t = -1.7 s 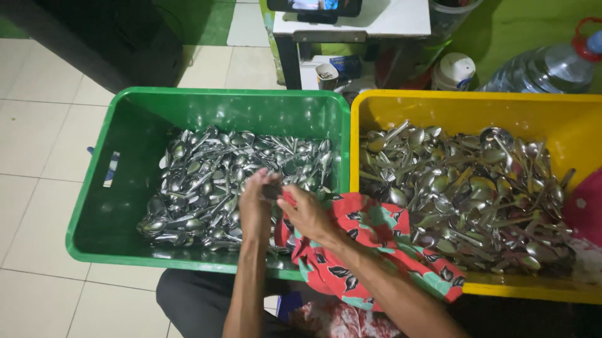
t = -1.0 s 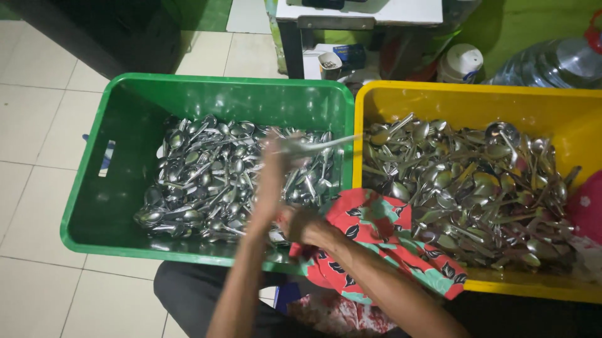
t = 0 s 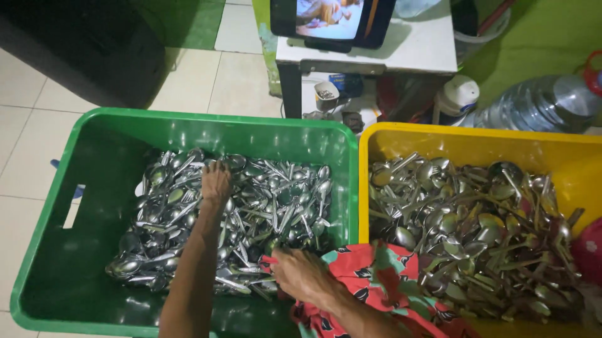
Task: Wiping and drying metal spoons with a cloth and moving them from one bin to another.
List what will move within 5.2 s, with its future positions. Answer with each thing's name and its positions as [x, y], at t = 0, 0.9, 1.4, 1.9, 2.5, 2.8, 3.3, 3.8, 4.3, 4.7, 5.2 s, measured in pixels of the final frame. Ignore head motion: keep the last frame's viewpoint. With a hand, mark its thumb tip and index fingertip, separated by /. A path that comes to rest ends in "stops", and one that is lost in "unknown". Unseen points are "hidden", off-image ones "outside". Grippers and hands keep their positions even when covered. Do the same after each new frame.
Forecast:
red floral cloth: [372, 286] [369, 319] [367, 306] [371, 314] [355, 295] [354, 298] [359, 307] [360, 311] [359, 303] [342, 293] [353, 293]
metal spoon: hidden [267, 252] [275, 254] [270, 256] [266, 235] [283, 247] [277, 243] [288, 232] [319, 189] [328, 182] [299, 256]
left hand: [225, 180]/[222, 169] [264, 265]/[271, 266] [272, 271]/[278, 273] [268, 271]/[274, 274] [265, 261]/[274, 264] [276, 256]/[280, 267] [280, 244]/[285, 256] [287, 254]/[295, 269] [293, 278]/[297, 268] [276, 270]/[282, 258] [291, 249]/[299, 251]
right hand: [277, 268]/[280, 265] [286, 238]/[283, 232] [284, 227]/[285, 226] [279, 242]/[273, 238] [299, 219]/[299, 217] [287, 229]/[292, 216] [291, 240]/[286, 233] [289, 198]/[293, 204] [352, 161]/[350, 165] [340, 229]/[338, 219] [323, 289]/[316, 278]

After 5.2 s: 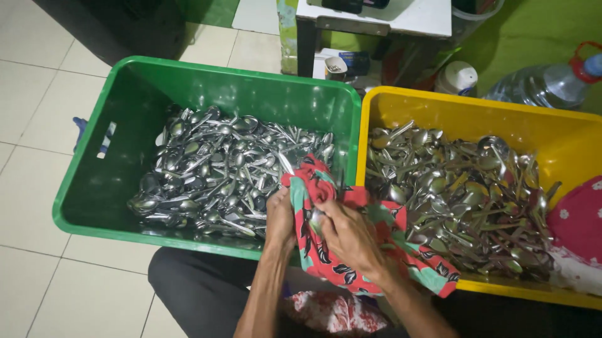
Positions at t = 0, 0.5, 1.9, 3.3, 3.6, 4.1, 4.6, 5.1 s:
red floral cloth: [348, 230] [345, 228] [360, 238] [358, 238] [366, 240] [370, 237] [332, 239] [330, 229]
metal spoon: [303, 192] [326, 237] [280, 196] [280, 208] [266, 182] hidden hidden hidden
left hand: [296, 189]/[303, 192] [278, 188]/[293, 191] [267, 199]/[282, 204] [271, 177]/[283, 174] [257, 164]/[274, 161] [365, 175]/[346, 140] [285, 200]/[287, 200] [261, 192]/[265, 173]
right hand: [323, 217]/[317, 209] [351, 237]/[340, 230] [286, 187]/[285, 180] [282, 189]/[282, 184] [280, 198]/[279, 193] [282, 194]/[284, 188] [311, 172]/[301, 156] [338, 195]/[321, 181]

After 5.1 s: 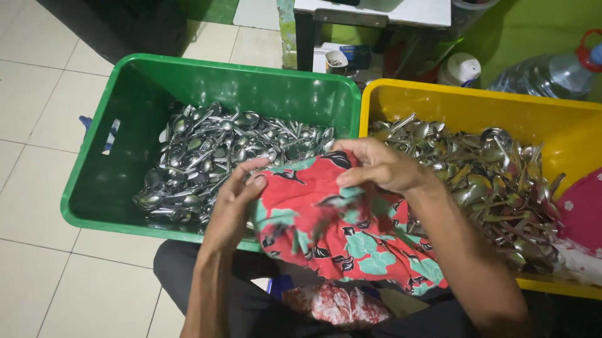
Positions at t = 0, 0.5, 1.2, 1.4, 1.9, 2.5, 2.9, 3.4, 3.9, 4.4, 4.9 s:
red floral cloth: [334, 216] [347, 212] [348, 215] [344, 211] [351, 216] [356, 223] [357, 223] [355, 215] [356, 223] [346, 221] [350, 222]
metal fork: hidden hidden hidden hidden hidden [227, 176] [279, 181] [273, 173] [292, 166] [295, 170] [274, 163]
left hand: [265, 179]/[269, 161] [327, 171]/[331, 178] [234, 148]/[235, 153] [263, 154]/[263, 156] [267, 154]/[269, 148] [226, 185]/[228, 193] [275, 190]/[282, 198] [270, 192]/[279, 198] [291, 188]/[297, 190] [290, 196]/[301, 203] [276, 182]/[289, 189]
right hand: [342, 182]/[325, 168] [334, 168]/[318, 154] [310, 149]/[320, 142] [315, 136]/[323, 134] [306, 142]/[306, 142] [308, 149]/[307, 134] [291, 166]/[294, 158] [317, 141]/[316, 145] [282, 165]/[289, 163] [315, 145]/[303, 153] [310, 148]/[313, 149]

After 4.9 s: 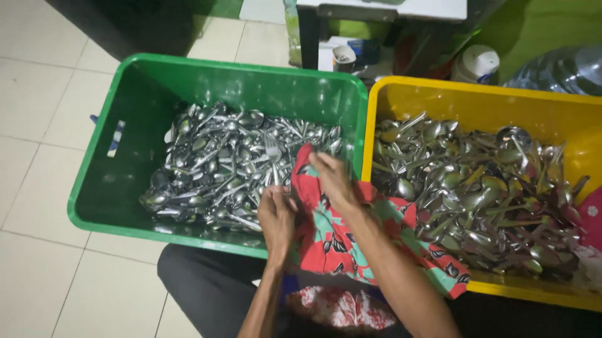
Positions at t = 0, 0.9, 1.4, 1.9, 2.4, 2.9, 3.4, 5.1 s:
red floral cloth: [353, 228] [355, 231] [354, 226] [355, 234] [370, 234] [361, 236] [358, 234] [362, 229]
metal fork: [275, 169] [300, 174] [305, 154] [273, 167] [305, 154] [263, 167] [289, 193] hidden
left hand: [276, 189]/[290, 195] [302, 193]/[302, 202] [302, 205]/[295, 207] [258, 156]/[277, 161] [304, 194]/[316, 208] [248, 155]/[265, 155] [283, 205]/[296, 215] [214, 159]/[244, 162]
right hand: [311, 153]/[315, 154] [293, 169]/[297, 165] [310, 155]/[317, 152] [284, 186]/[281, 185] [302, 157]/[304, 160] [281, 184]/[284, 192] [295, 158]/[301, 156] [294, 179]/[288, 173]

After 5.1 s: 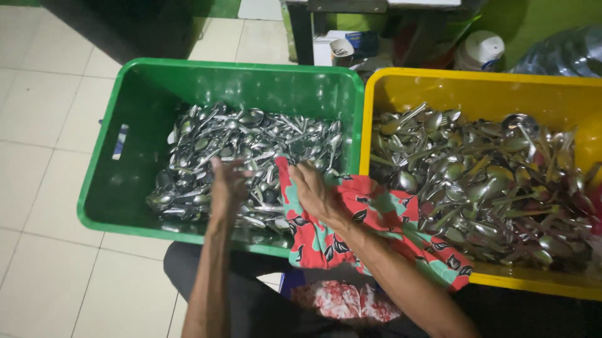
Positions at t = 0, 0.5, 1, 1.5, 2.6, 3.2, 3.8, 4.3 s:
red floral cloth: [362, 225] [356, 226] [372, 227] [373, 221] [343, 218] [349, 224] [350, 224] [348, 231]
metal spoon: hidden hidden hidden hidden hidden [210, 160] [223, 195] [273, 181]
left hand: [211, 158]/[242, 159] [254, 179]/[267, 176] [382, 156]/[358, 125] [320, 212]/[315, 218] [240, 137]/[240, 137] [212, 156]/[218, 154] [222, 183]/[222, 184] [268, 169]/[269, 169]
right hand: [292, 176]/[286, 170] [292, 170]/[296, 174] [293, 172]/[293, 173] [324, 146]/[325, 148] [301, 163]/[307, 166] [311, 169]/[316, 166] [311, 168]/[313, 170] [291, 175]/[288, 177]

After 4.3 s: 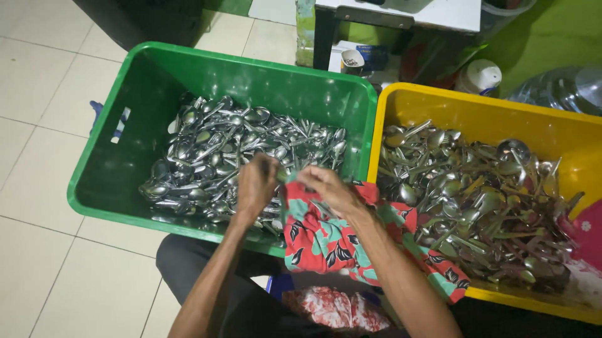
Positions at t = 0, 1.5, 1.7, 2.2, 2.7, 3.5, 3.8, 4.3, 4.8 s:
red floral cloth: [353, 233] [361, 234] [357, 232] [363, 228] [359, 232] [371, 228] [355, 221] [362, 234] [364, 244]
metal spoon: [279, 178] [284, 160] [249, 149] [292, 172] [277, 179] [290, 189] [282, 181] [286, 181] [272, 174]
left hand: [275, 165]/[276, 166] [285, 166]/[301, 163] [257, 154]/[269, 152] [286, 184]/[296, 195] [277, 190]/[286, 190] [290, 197]/[296, 197] [278, 199]/[277, 189] [287, 186]/[278, 181] [257, 154]/[274, 174]
right hand: [300, 173]/[296, 176] [299, 186]/[291, 185] [293, 186]/[293, 186] [294, 169]/[298, 167] [307, 162]/[303, 149] [292, 168]/[296, 164] [324, 151]/[322, 154] [296, 177]/[297, 179] [292, 210]/[308, 219]

